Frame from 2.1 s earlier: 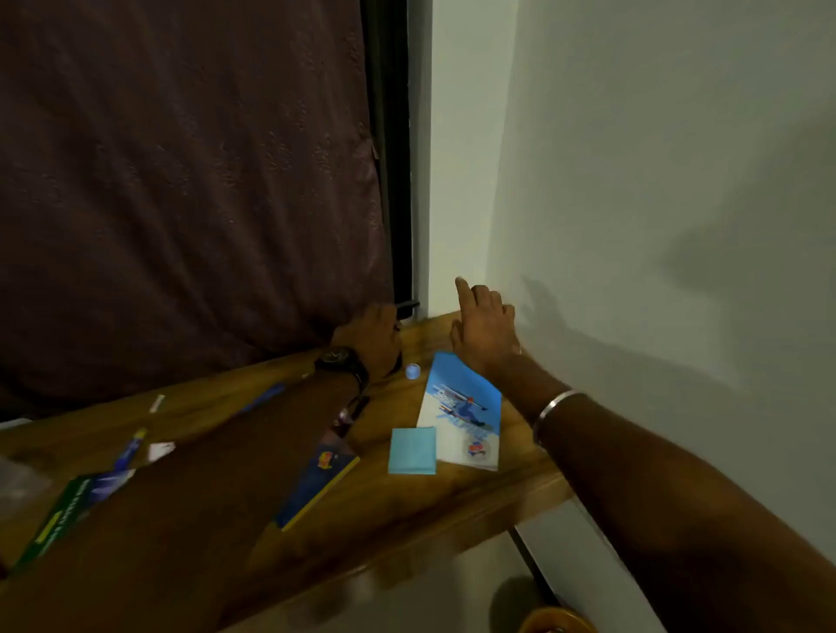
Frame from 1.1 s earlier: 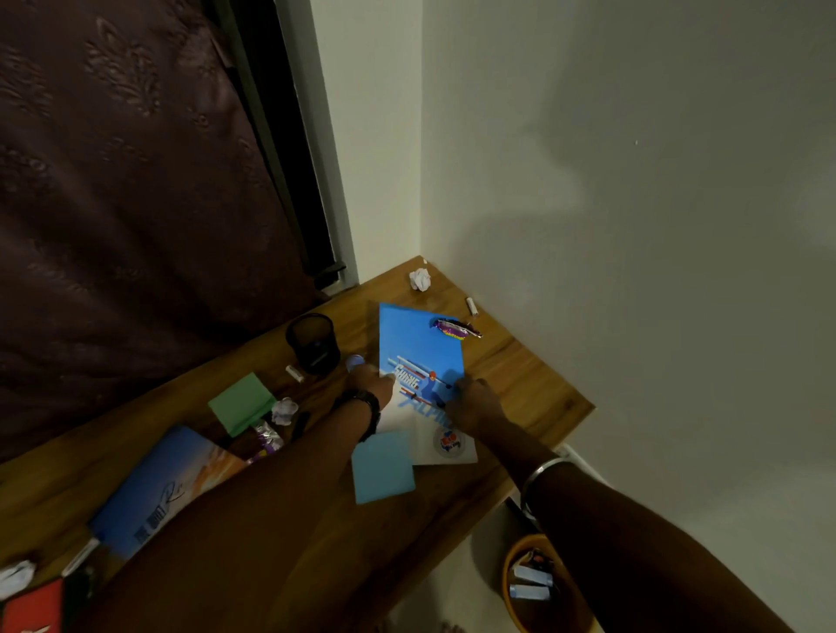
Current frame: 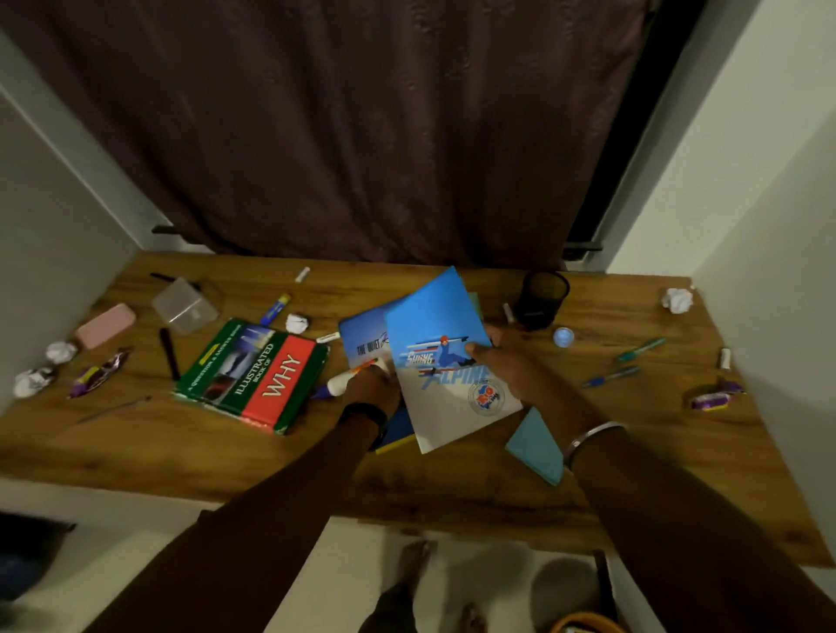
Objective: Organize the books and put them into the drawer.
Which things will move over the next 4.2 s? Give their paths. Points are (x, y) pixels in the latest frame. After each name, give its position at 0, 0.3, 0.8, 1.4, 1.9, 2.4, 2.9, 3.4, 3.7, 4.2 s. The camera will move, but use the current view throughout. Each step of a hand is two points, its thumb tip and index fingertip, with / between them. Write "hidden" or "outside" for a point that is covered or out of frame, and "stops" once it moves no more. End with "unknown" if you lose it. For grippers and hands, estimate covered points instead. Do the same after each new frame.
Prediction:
blue and white skiing notebook: (448, 359) (419, 370) (409, 362) (417, 321) (389, 341) (263, 348) (234, 364) (220, 365) (188, 317) (195, 328)
blue and orange book: (372, 346) (359, 337) (363, 332) (399, 230) (389, 260) hidden hidden hidden hidden hidden
green and red WHY book: (252, 373) (252, 373) (252, 373) (252, 373) (252, 373) (252, 373) (252, 373) (276, 414) (116, 336) hidden
left hand: (383, 376)/(383, 384) (375, 394)/(374, 385) (381, 377)/(371, 376) (390, 347)/(372, 341) (363, 356)/(357, 340) (232, 355)/(237, 374) (245, 380)/(240, 398) (217, 375)/(214, 386) (187, 346)/(171, 348) (190, 360)/(161, 347)
right hand: (463, 349)/(461, 342) (440, 358)/(448, 360) (426, 352)/(429, 346) (454, 342)/(459, 318) (422, 345)/(432, 320) (283, 324)/(284, 301) (259, 345)/(261, 331) (259, 342)/(258, 334) (236, 310)/(244, 298) (234, 333)/(245, 312)

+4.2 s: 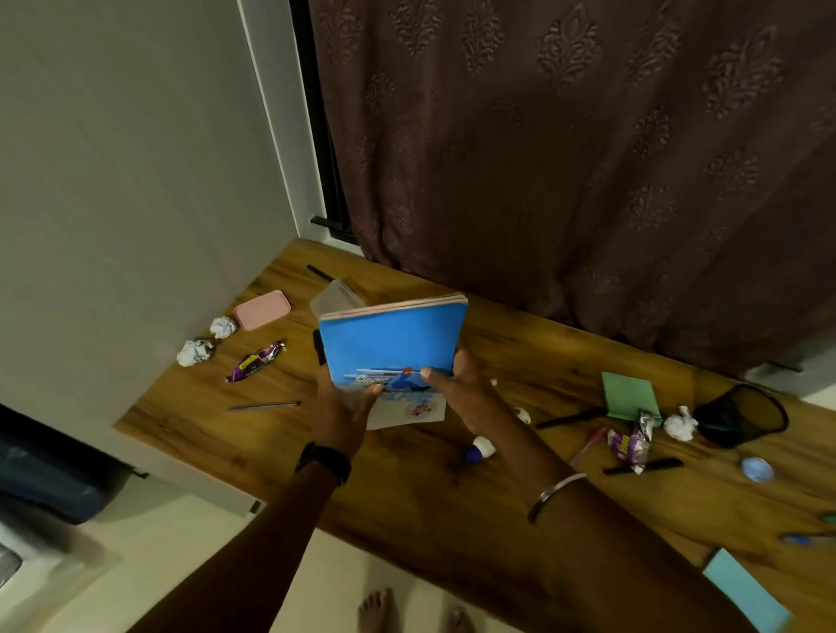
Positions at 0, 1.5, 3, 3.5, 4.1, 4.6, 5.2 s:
blue and white skiing notebook: (392, 359) outside outside outside outside outside outside
left hand: (378, 390)/(350, 367) outside outside outside outside outside outside
right hand: (421, 370)/(430, 348) outside outside outside outside outside outside

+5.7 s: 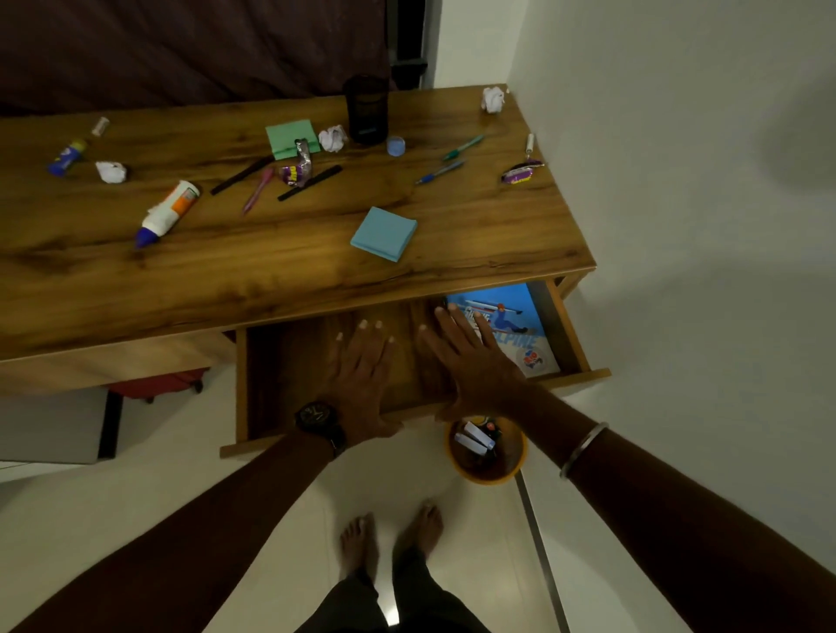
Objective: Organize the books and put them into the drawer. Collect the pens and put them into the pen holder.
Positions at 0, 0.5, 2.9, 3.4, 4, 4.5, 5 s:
wooden drawer: (408, 368) (403, 332) hidden hidden hidden hidden hidden
green pen: (462, 147) (462, 147) hidden (356, 153) (295, 174) (245, 192) (214, 125)
blue pen: (440, 172) (440, 172) (438, 133) (355, 153) hidden hidden (207, 123)
pink pen: (257, 191) (257, 191) (257, 191) (257, 191) (257, 191) (220, 173) (176, 151)
slim black pen: (310, 183) (310, 183) (310, 183) (271, 159) (223, 130) (178, 115) (125, 98)
long black pen: (242, 175) (242, 175) (242, 175) (242, 175) (255, 166) (253, 160) hidden
left hand: (398, 435)/(387, 348) (383, 345)/(361, 289) (360, 154)/(354, 165) (327, 157)/(318, 165) (224, 149)/(221, 150) (245, 156)/(242, 150) (151, 112)/(151, 145)
right hand: (439, 422)/(429, 327) (419, 338)/(433, 277) (442, 142)/(444, 138) (355, 157)/(367, 156) unknown

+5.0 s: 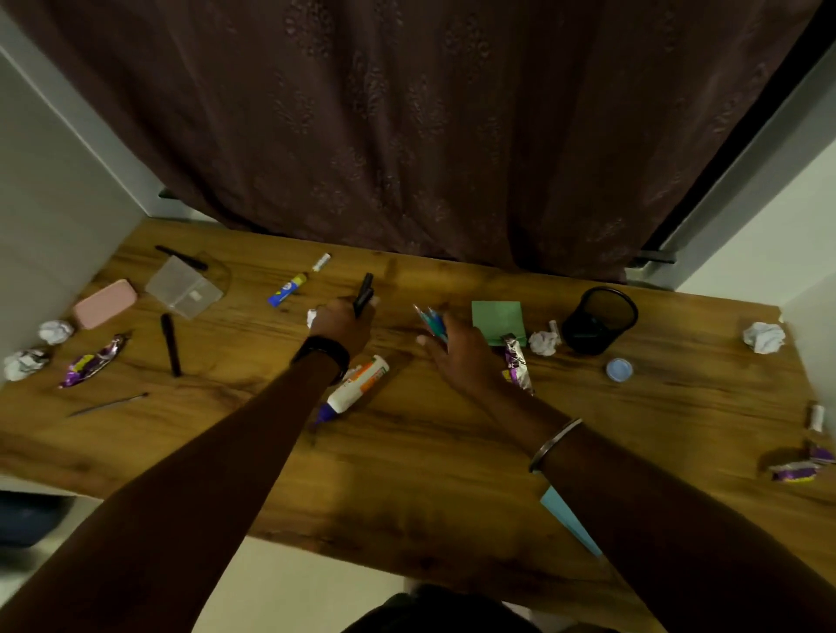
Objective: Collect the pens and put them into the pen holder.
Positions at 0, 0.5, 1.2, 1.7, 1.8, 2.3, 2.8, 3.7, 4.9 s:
green pen: (434, 324) (364, 304) (318, 252) (225, 243) (208, 239) (198, 246) (158, 236) (131, 383) (489, 320)
blue pen: (428, 326) (359, 309) hidden hidden hidden hidden hidden hidden hidden
pink pen: (386, 336) (358, 310) (319, 259) (226, 248) (208, 244) (200, 255) (158, 243) (129, 392) (481, 318)
slim black pen: (363, 294) (265, 314) (285, 278) (190, 312) (160, 318) (158, 311) (115, 331) (54, 406) (439, 293)
thick black marker: (171, 345) (171, 345) (171, 345) (169, 326) (172, 329) (157, 333) (140, 338) (90, 403) (451, 293)
black capped pen: (182, 257) (182, 257) (182, 257) (182, 257) (182, 257) (177, 256) (121, 221) (97, 387) hidden
left hand: (379, 300)/(365, 324) (276, 316)/(273, 337) (284, 294)/(277, 289) (184, 312)/(187, 320) (160, 319)/(159, 324) (162, 317)/(159, 330) (123, 345)/(116, 338) (93, 401)/(94, 403) (484, 291)/(490, 314)
right hand: (420, 334)/(436, 315) (346, 310)/(360, 313) (313, 263)/(322, 255) (204, 257)/(222, 257) (190, 256)/(210, 254) (191, 265)/(207, 251) (138, 250)/(151, 233) (133, 396)/(139, 383) (468, 326)/(466, 340)

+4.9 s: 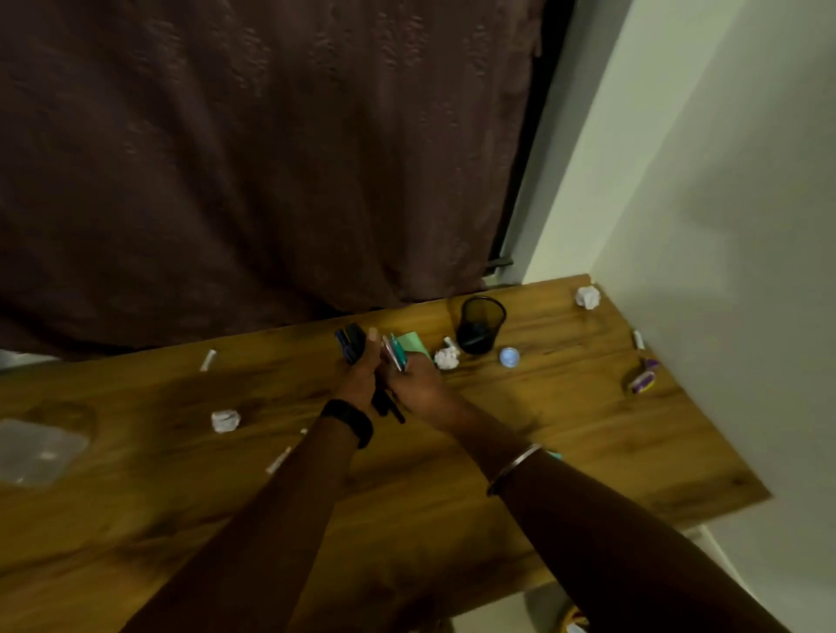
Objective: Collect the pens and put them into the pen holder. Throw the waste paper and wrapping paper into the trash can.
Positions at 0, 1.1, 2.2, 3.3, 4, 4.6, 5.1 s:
black mesh pen holder: (479, 325) (479, 325) (560, 285) (556, 300) stops
green pen: (398, 352) (521, 273) hidden (582, 286) stops
pink pen: (391, 354) (508, 280) hidden (560, 290) (560, 290) hidden hidden
slim black pen: (347, 345) (457, 280) hidden hidden hidden hidden hidden
blue and yellow glue pen: hidden (462, 278) hidden (566, 283) (566, 283) hidden hidden
black capped pen: hidden (524, 257) hidden (581, 276) stops
crumpled paper ball: (588, 298) (588, 298) (588, 298) (612, 337) hidden hidden hidden
crumpled paper ball: (447, 355) (447, 355) (447, 355) (447, 355) (447, 355) (447, 355) (444, 372)
purple and silver candy wrapper: (432, 385) (432, 385) (432, 385) (432, 385) (432, 385) (432, 385) (444, 406)
left hand: (386, 330)/(397, 348) (480, 265)/(472, 270) (556, 239)/(561, 258) (562, 309)/(558, 320) (592, 379)/(594, 392) (457, 368)/(460, 375) (447, 385)/(442, 380)
right hand: (383, 364)/(385, 378) (499, 262)/(494, 274) (605, 243)/(575, 252) (609, 331)/(611, 322) (614, 389)/(612, 385) (480, 361)/(474, 355) (441, 368)/(442, 359)

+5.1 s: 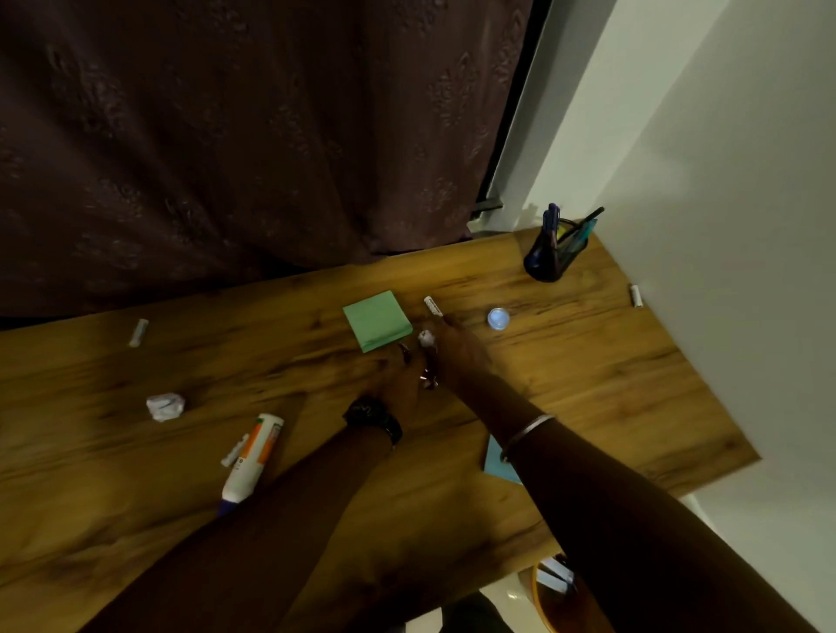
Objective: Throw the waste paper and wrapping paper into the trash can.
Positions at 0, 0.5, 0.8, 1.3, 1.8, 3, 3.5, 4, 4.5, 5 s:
crumpled paper ball: (426, 339) (413, 356) (332, 396) (206, 411) (104, 437) hidden hidden (61, 584) (537, 531) outside
crumpled paper ball: hidden hidden outside outside outside outside outside (3, 561) (525, 480) (756, 614)
crumpled paper ball: hidden hidden outside outside outside outside outside outside (478, 469) (701, 580)
purple and silver candy wrapper: (427, 378) (397, 381) (303, 460) hidden hidden hidden hidden (2, 610) (489, 516) (696, 612)
purple and yellow candy wrapper: hidden outside outside outside outside hidden outside outside (455, 482) (691, 560)
left hand: (430, 355)/(424, 349) (402, 394)/(399, 365) (318, 441)/(311, 437) (157, 444)/(148, 398) (114, 440)/(106, 420) outside outside outside (493, 459)/(488, 457) (732, 576)/(713, 579)
right hand: (422, 335)/(423, 323) (404, 355)/(404, 365) (311, 404)/(316, 404) (195, 428)/(180, 428) (91, 452)/(80, 454) outside outside (12, 552)/outside (553, 491)/(539, 463) (768, 623)/(758, 606)

